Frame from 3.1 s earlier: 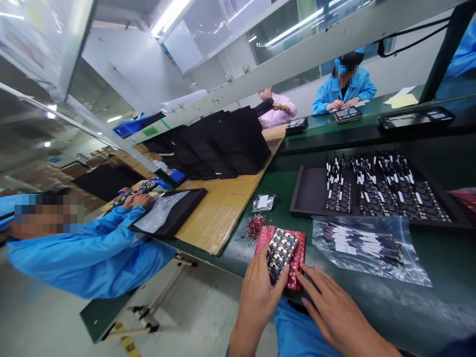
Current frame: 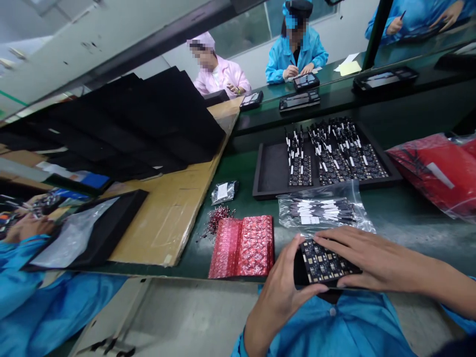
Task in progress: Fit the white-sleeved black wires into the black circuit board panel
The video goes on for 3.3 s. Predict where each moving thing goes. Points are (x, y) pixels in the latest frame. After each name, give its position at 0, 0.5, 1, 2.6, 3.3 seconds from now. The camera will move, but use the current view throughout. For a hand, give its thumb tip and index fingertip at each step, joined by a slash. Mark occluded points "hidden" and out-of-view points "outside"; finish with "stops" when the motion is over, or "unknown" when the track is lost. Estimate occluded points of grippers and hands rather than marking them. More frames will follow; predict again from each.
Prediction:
black circuit board panel with gold pads: (326, 266) (304, 255) (242, 240) stops
black circuit board panel with components: (332, 261) (352, 232) (333, 249) stops
left hand: (324, 290)/(297, 237) (295, 286)/(268, 247) (248, 264)/(220, 245) (320, 260)/(326, 255) (320, 261)/(326, 254)
right hand: (341, 280)/(310, 241) (348, 252)/(336, 206) (335, 266)/(314, 237) (310, 209)/(309, 200) (315, 212)/(317, 204)

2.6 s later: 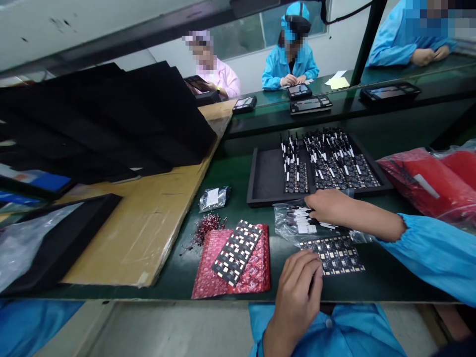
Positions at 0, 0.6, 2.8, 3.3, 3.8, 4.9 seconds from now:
bunch of white-sleeved black wires: hidden hidden hidden (313, 218) (315, 218) (325, 258)
left hand: (320, 272)/(326, 266) (320, 273)/(327, 265) (321, 272)/(330, 266) (321, 272)/(331, 264) (321, 272)/(331, 263) (308, 249)/(307, 245)

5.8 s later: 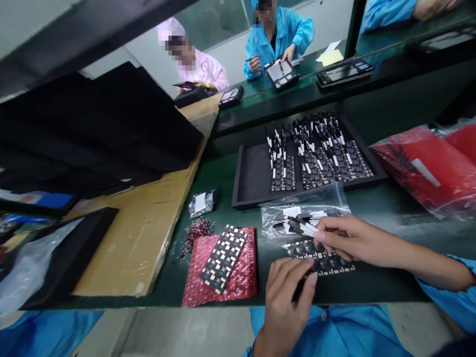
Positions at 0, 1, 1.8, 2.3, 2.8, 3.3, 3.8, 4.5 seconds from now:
bunch of white-sleeved black wires: (314, 231) (346, 229) (352, 233) (352, 235) (352, 236) (352, 236) (361, 224) (375, 201)
left hand: (312, 276)/(312, 262) (319, 289)/(324, 272) (343, 280)/(341, 267) (348, 280)/(344, 268) (349, 277)/(343, 264) (349, 275)/(342, 259) (347, 271)/(343, 250) (342, 284)/(341, 265)
right hand: (310, 244)/(322, 250) (344, 237)/(365, 244) (352, 243)/(363, 250) stops

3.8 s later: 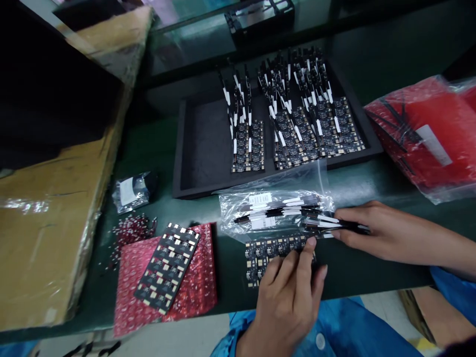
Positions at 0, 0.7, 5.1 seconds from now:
bunch of white-sleeved black wires: (345, 213) (372, 190) (329, 217)
left hand: (325, 271)/(322, 249) (318, 285)/(319, 265) (315, 268)/(305, 239)

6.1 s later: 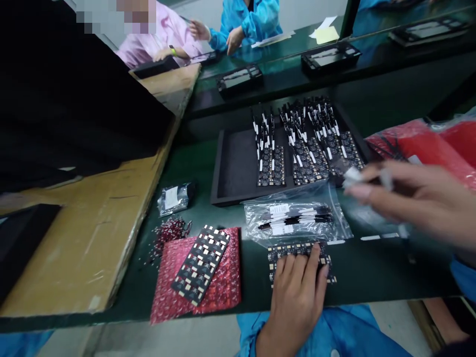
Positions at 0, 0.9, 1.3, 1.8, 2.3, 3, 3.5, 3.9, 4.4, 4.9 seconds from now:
bunch of white-sleeved black wires: (364, 178) (327, 238) stops
left hand: (326, 273)/(324, 246) (311, 275)/(308, 256) (317, 277)/(313, 253) (316, 273)/(310, 246) (316, 273)/(311, 245) (318, 275)/(315, 248) (318, 273)/(315, 248) (317, 275)/(314, 249) (317, 276)/(312, 251) (318, 272)/(314, 246)
right hand: (346, 195)/(348, 208) (321, 257)/(334, 258) (319, 255)/(333, 257) (319, 251)/(331, 257) (319, 251)/(334, 256) stops

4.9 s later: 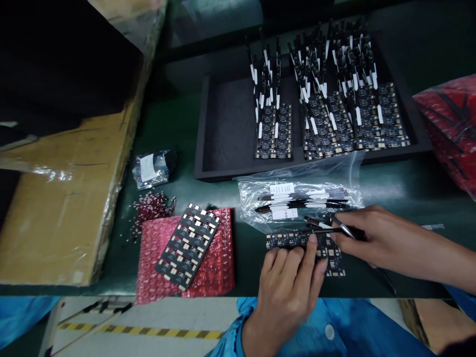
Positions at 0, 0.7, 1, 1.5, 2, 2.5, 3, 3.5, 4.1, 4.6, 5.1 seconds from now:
bunch of white-sleeved black wires: (338, 227) (338, 228) (341, 217) (355, 195) (339, 217) (329, 231) (325, 231) (325, 231) (335, 214) (323, 222) (312, 229)
left hand: (325, 265)/(325, 238) (325, 264)/(324, 237) (324, 261)/(319, 236) (324, 262)/(322, 238) (323, 263)/(320, 238) (310, 270)/(305, 249) (309, 268)/(305, 245) (312, 264)/(305, 238) (315, 263)/(307, 238) (313, 273)/(311, 250) (295, 271)/(291, 252)
right hand: (329, 240)/(350, 248) (326, 241)/(348, 249) (330, 227)/(346, 242) (341, 206)/(339, 205) (323, 228)/(344, 237) (322, 243)/(341, 250) (316, 240)/(340, 248) (316, 242)/(340, 247) (322, 223)/(338, 234) unknown

